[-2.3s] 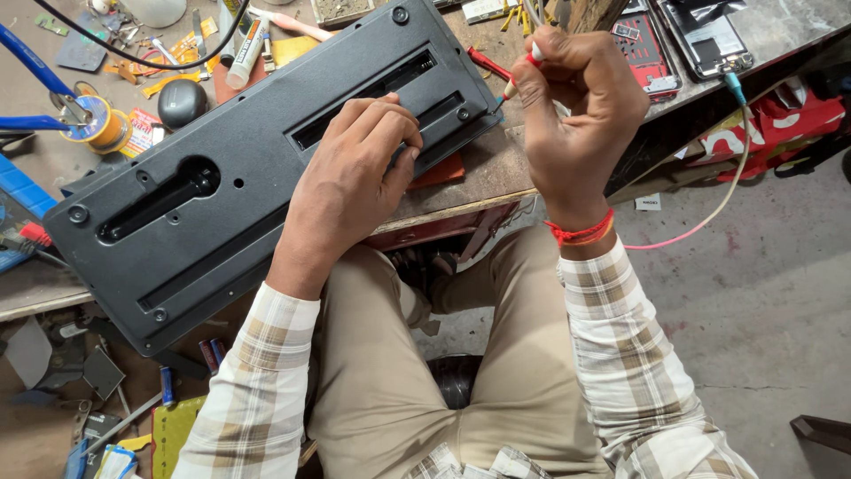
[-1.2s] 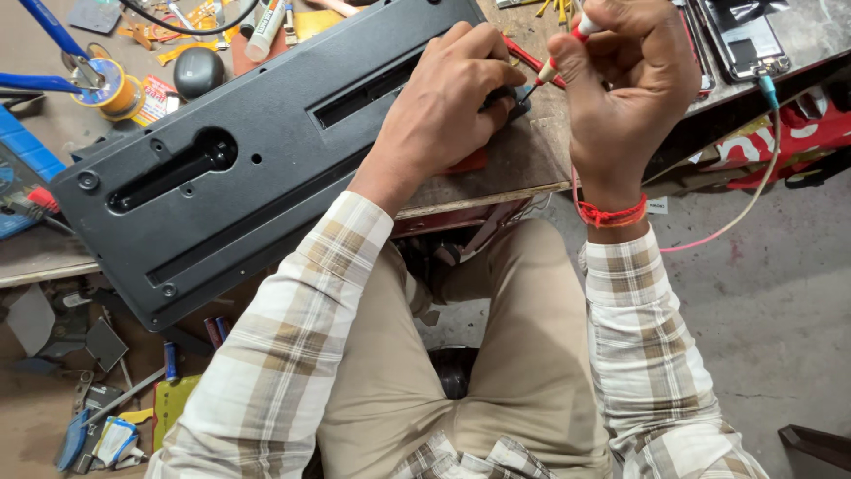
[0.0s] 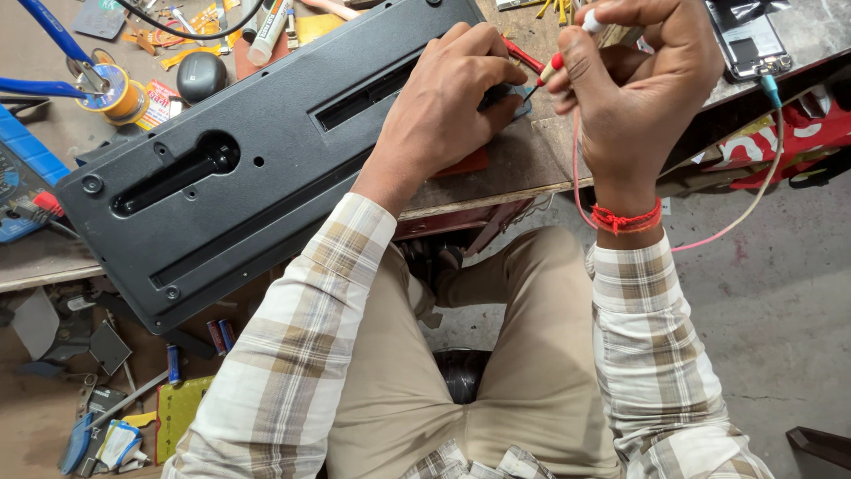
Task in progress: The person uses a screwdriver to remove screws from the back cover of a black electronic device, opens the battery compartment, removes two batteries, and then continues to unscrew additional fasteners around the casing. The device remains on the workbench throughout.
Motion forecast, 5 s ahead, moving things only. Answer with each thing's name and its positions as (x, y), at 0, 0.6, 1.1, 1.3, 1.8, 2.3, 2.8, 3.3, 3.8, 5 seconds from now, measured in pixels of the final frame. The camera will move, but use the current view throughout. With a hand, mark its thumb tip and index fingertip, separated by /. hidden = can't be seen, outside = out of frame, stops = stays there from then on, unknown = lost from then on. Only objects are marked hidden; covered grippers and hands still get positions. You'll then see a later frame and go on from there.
left hand: (517, 104)/(523, 76) (521, 103)/(525, 76) (508, 123)/(526, 80) (507, 126)/(527, 81) (510, 126)/(527, 82) (517, 127)/(514, 71) (510, 134)/(516, 64) (494, 143)/(510, 77) stops
right hand: (575, 25)/(602, 20) (566, 14)/(593, 24) (551, 30)/(583, 29) (550, 29)/(586, 28) (555, 37)/(590, 28) (557, 40)/(594, 26) (542, 44)/(593, 31) (551, 44)/(600, 26) (558, 38)/(601, 21) (549, 41)/(595, 23)

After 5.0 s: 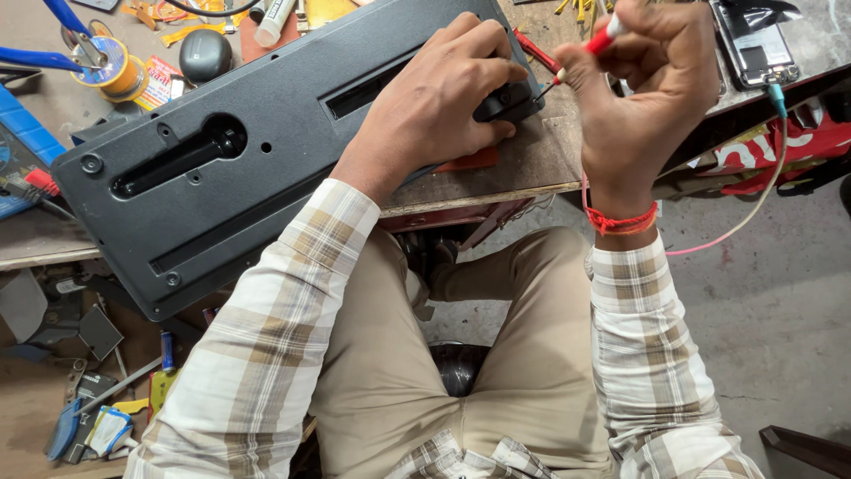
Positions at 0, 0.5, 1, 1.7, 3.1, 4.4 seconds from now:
right hand: (566, 39)/(614, 23) (570, 30)/(603, 23) (572, 42)/(609, 24) (573, 27)/(610, 30) (566, 31)/(632, 31) (600, 35)/(630, 22)

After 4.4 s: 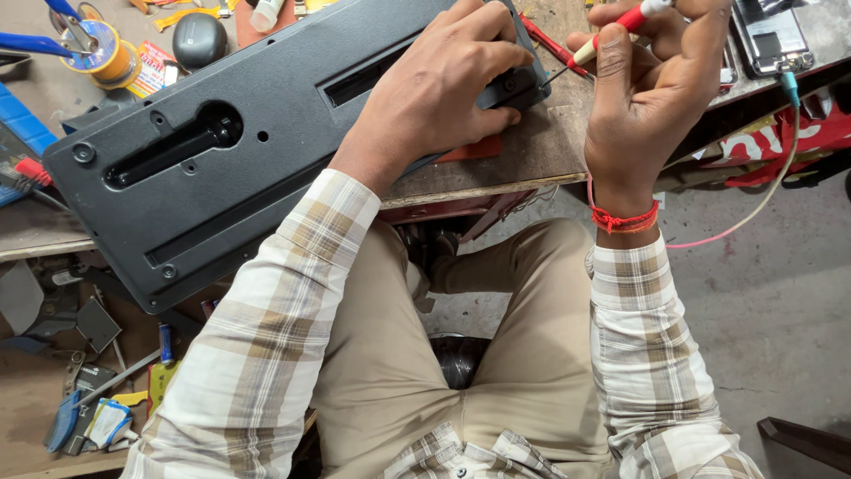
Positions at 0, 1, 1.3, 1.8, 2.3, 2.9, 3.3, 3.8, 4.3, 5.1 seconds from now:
red screwdriver with white cap: (609, 36) (608, 34) (598, 33) (597, 30) (609, 25) (604, 25) (589, 46) (577, 38) (581, 38) (585, 34)
right hand: (610, 19)/(642, 5) outside/(604, 44) outside/(603, 35) outside/(621, 11) outside/(624, 19) outside/(626, 7) outside/(618, 12) (610, 4)/(597, 14) (569, 11)/(608, 17) (575, 21)/(619, 17)

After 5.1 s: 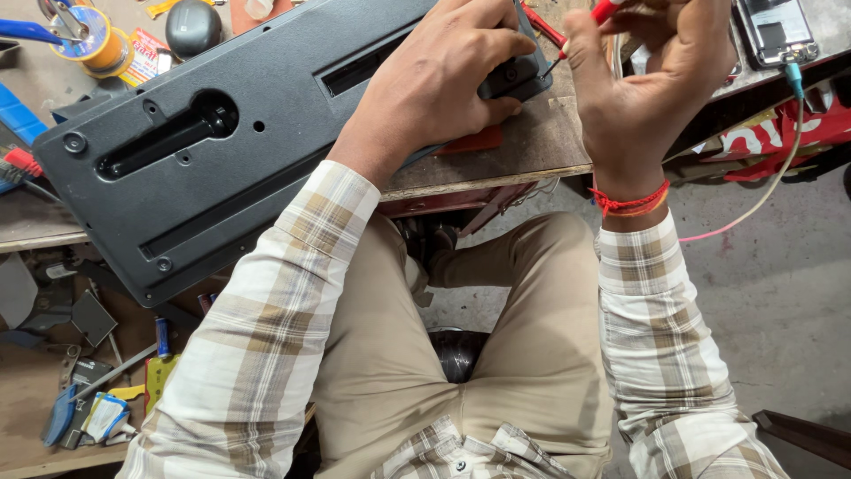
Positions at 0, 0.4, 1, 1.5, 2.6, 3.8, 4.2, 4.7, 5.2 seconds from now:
black keyboard: (302, 121) (302, 122) (301, 121) (302, 121) (302, 121) (308, 132) (317, 125) (320, 117) (321, 118)
red screwdriver with white cap: (589, 23) (594, 26) (592, 21) (623, 28) (629, 22) (593, 28) (417, 117) (410, 134) (392, 151)
left hand: (509, 109)/(526, 45) (510, 111)/(526, 46) (508, 106)/(522, 46) (507, 108)/(524, 44) (508, 107)/(522, 46) (334, 9)/(320, 2) (362, 190)/(333, 140) (368, 193)/(353, 149) (365, 192)/(344, 137)
right hand: (578, 9)/(624, 4) (584, 10)/(626, 6) (584, 29)/outside (593, 45)/outside (625, 24)/outside (564, 38)/outside (401, 126)/(449, 79) (399, 142)/(436, 98) (386, 162)/(414, 128)

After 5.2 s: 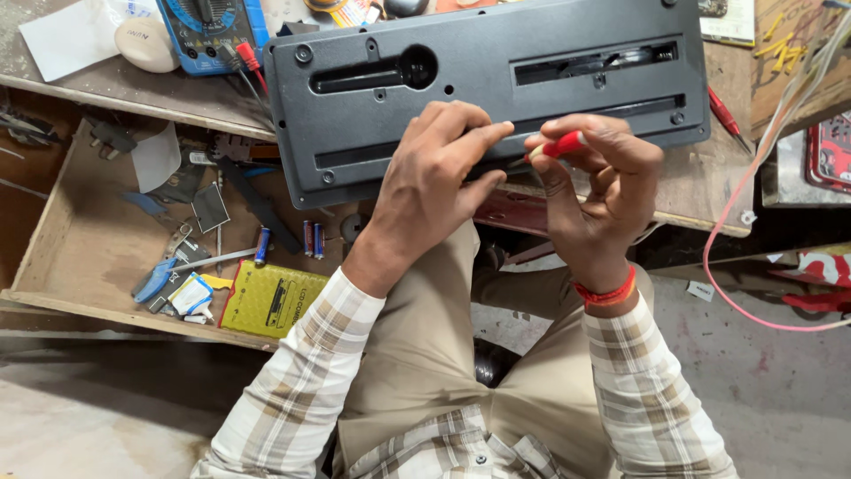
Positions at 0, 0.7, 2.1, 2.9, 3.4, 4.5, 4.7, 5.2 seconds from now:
black keyboard: (492, 102) (487, 110) (488, 106) (475, 105) (466, 103) (490, 95) stops
red screwdriver with white cap: (553, 149) (537, 138) (543, 136) (522, 148) (536, 143) (537, 145) (537, 139) (543, 136)
left hand: (496, 179)/(507, 125) (492, 177)/(508, 107) (491, 174)/(513, 103) (486, 176)/(506, 105) (482, 177)/(507, 104) (492, 178)/(513, 105) stops
right hand: (536, 158)/(592, 134) (521, 143)/(552, 114) (526, 144)/(568, 103) (514, 157)/(534, 118) (525, 154)/(553, 117) (523, 153)/(553, 117) (511, 154)/(552, 105) (525, 141)/(564, 108)

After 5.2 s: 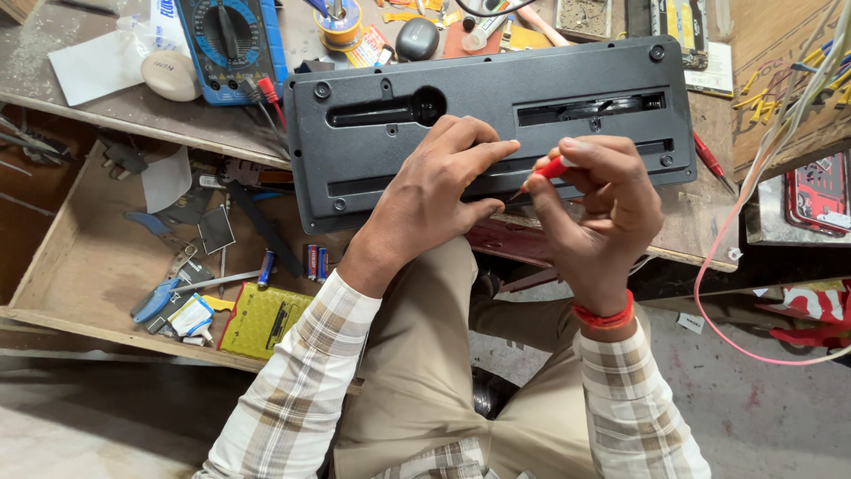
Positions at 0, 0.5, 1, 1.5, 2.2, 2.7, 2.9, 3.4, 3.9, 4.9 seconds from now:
left hand: (496, 208)/(516, 141) (496, 208)/(516, 141) (497, 207)/(517, 143) (499, 207)/(517, 140) (497, 207)/(517, 141) (497, 209)/(515, 143) (496, 209)/(516, 143) (498, 207)/(518, 141) (497, 208)/(517, 142) (502, 210)/(516, 192)
right hand: (527, 177)/(565, 148) (529, 191)/(556, 149) (531, 187)/(558, 148) (519, 193)/(560, 146) (538, 181)/(582, 164) (548, 175)/(595, 172) (549, 177)/(595, 164) (544, 180)/(589, 174) (544, 181)/(587, 177) (558, 184)/(595, 172)

